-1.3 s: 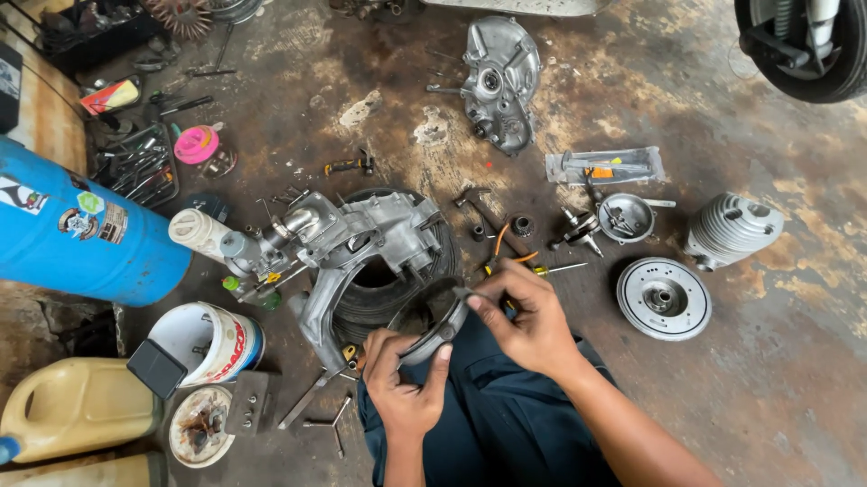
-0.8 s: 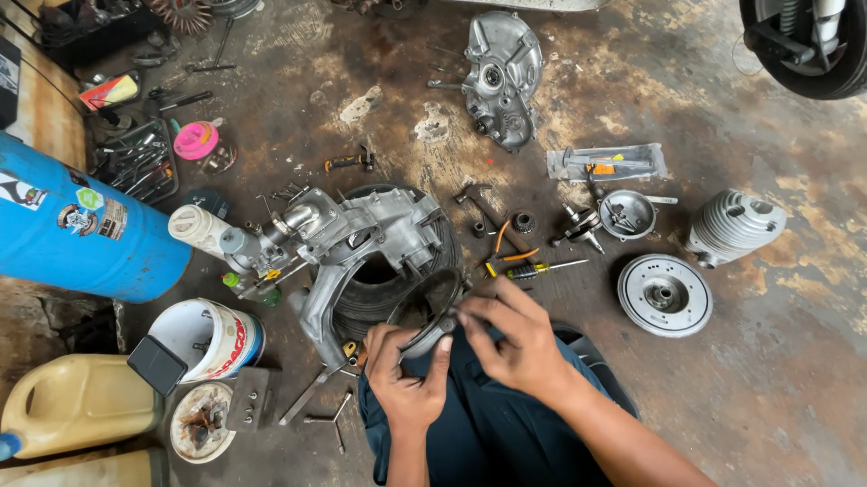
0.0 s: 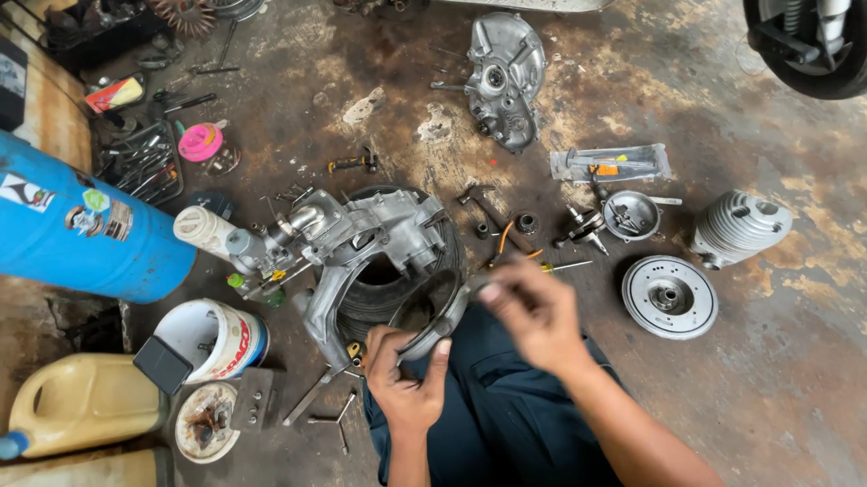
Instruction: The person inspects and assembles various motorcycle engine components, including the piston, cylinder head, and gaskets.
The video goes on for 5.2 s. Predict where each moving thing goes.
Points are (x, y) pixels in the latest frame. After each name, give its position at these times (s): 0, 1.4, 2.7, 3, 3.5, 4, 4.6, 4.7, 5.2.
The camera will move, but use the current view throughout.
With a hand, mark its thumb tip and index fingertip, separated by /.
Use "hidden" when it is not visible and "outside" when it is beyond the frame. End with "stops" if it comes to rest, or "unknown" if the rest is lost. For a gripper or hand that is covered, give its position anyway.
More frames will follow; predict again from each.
domed metal clutch cover with lever: (431, 314) (427, 317) (435, 289) (434, 280) (434, 294) (434, 291) (433, 282) (434, 282) (429, 277)
small folded piece of sandpaper: (478, 285) (466, 281) (491, 247) (485, 241) (471, 259) (454, 317) (443, 303) (443, 301) hidden
left hand: (449, 339)/(424, 337) (443, 338)/(420, 334) (435, 279)/(384, 265) (476, 291)/(381, 245) (388, 260)/(377, 244) (388, 254)/(400, 238) (391, 247)/(394, 236) (393, 245)/(392, 235) (397, 244)/(387, 235)
right hand: (478, 302)/(478, 297) (472, 289)/(482, 288) (490, 255)/(498, 247) (491, 251)/(496, 246) (478, 270)/(485, 269) (456, 318)/(453, 303) (451, 311)/(442, 298) (450, 309)/(441, 296) (437, 294)/(423, 273)

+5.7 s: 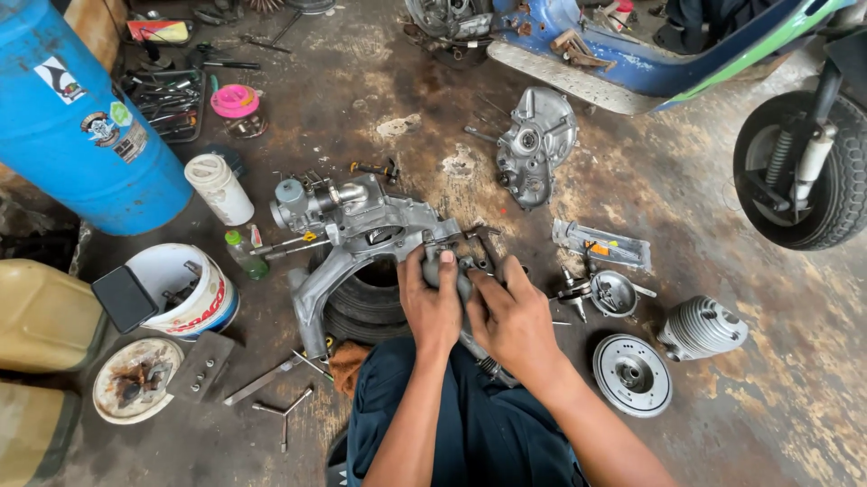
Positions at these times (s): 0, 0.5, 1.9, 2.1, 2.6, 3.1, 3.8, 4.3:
small folded piece of sandpaper: hidden hidden (494, 337) (494, 335) (504, 322) stops
left hand: (449, 254)/(426, 246) (446, 255)/(422, 247) (444, 251)/(426, 248) (446, 250)/(427, 249) (485, 256)/(432, 242) (482, 250)/(435, 243) (471, 245)/(431, 242) (474, 246)/(434, 244)
right hand: (478, 292)/(474, 271) (476, 297)/(473, 276) (494, 346)/(505, 339) (501, 344)/(511, 336) (512, 331)/(514, 324) (508, 325)/(516, 318) (499, 330)/(510, 325) (506, 326)/(518, 322)

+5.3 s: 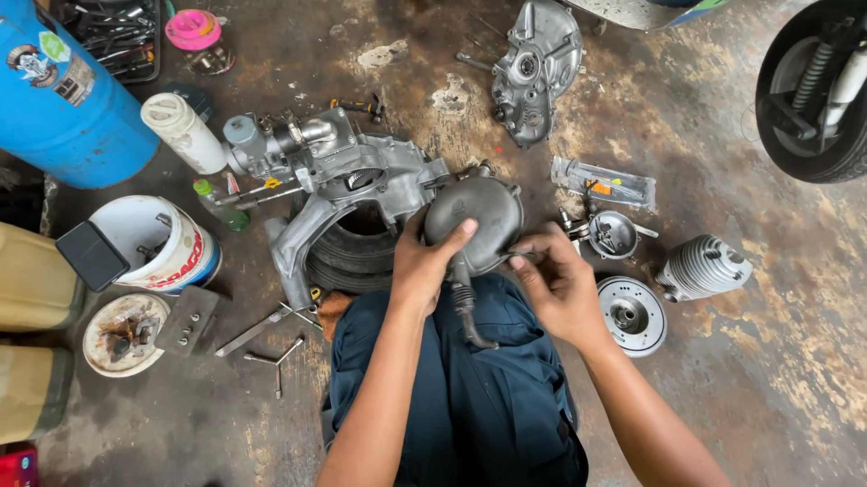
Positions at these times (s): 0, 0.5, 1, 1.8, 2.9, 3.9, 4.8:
domed metal clutch cover with lever: (475, 225) (473, 236) (472, 237) stops
small folded piece of sandpaper: (513, 253) (498, 273) (496, 276) hidden hidden hidden hidden
right hand: (517, 260)/(520, 250) (508, 278)/(502, 267) (524, 288)/(498, 265) (501, 294)/(481, 275) (494, 287)/(487, 272) (490, 298)/(483, 281) (484, 290)/(483, 280)

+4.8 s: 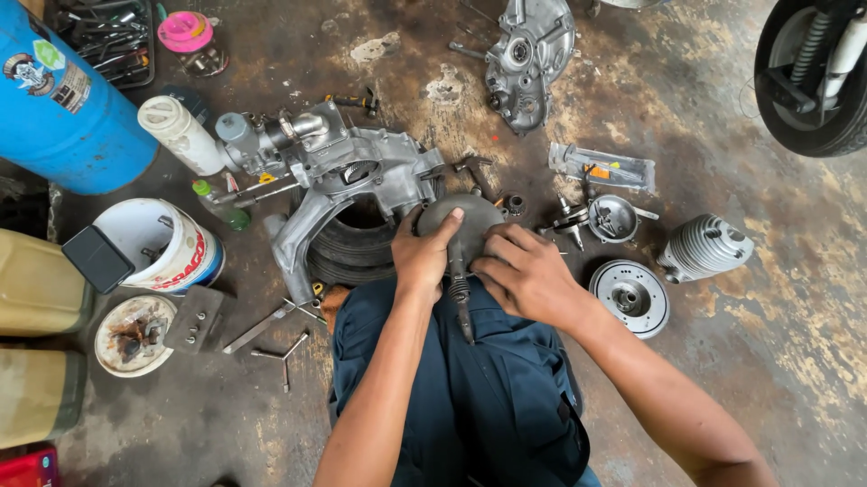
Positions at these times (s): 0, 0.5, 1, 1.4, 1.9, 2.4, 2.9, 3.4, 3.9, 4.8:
domed metal clutch cover with lever: (463, 230) (463, 228) (464, 229) (464, 227) (461, 230) (467, 233) (464, 230) (461, 224) (450, 218) (464, 238)
small folded piece of sandpaper: hidden hidden hidden hidden hidden (525, 210) (555, 194) (587, 177) (529, 237) (535, 261)
left hand: (457, 212)/(427, 205) (457, 210)/(429, 203) (457, 210)/(430, 202) (457, 210)/(427, 204) (455, 210)/(433, 202) (461, 213)/(427, 205) (458, 210)/(431, 203) (447, 204)/(420, 198) (429, 202)/(404, 186) (428, 218)/(461, 215)
right hand: (480, 276)/(478, 267) (486, 275)/(480, 262) (480, 275)/(478, 262) (480, 276)/(478, 264) (478, 277)/(474, 265) (526, 209)/(532, 200) (482, 275)/(478, 261) (578, 189)/(588, 187) (529, 246)/(536, 238) (536, 270)/(538, 261)

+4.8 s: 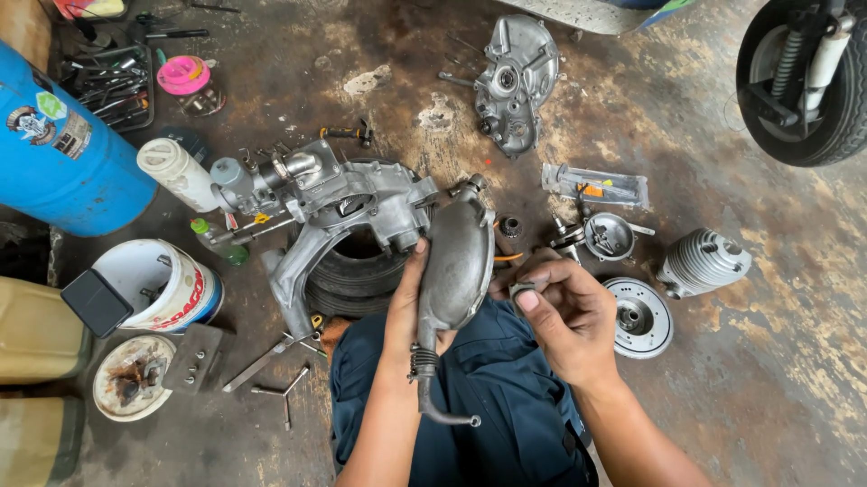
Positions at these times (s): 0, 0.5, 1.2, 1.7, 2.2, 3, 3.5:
domed metal clutch cover with lever: (455, 264) (455, 263) (458, 264) (471, 266) stops
small folded piece of sandpaper: (522, 288) (519, 287) (495, 297) stops
left hand: (418, 246)/(452, 241) (418, 247)/(453, 245) (424, 253)/(471, 272) (446, 259)/(498, 275) (447, 260)/(493, 278) (444, 261)/(486, 281) (447, 258)/(485, 282)
right hand: (523, 297)/(525, 288) (522, 294)/(522, 285) (503, 304)/(507, 290) (496, 304)/(496, 293) stops

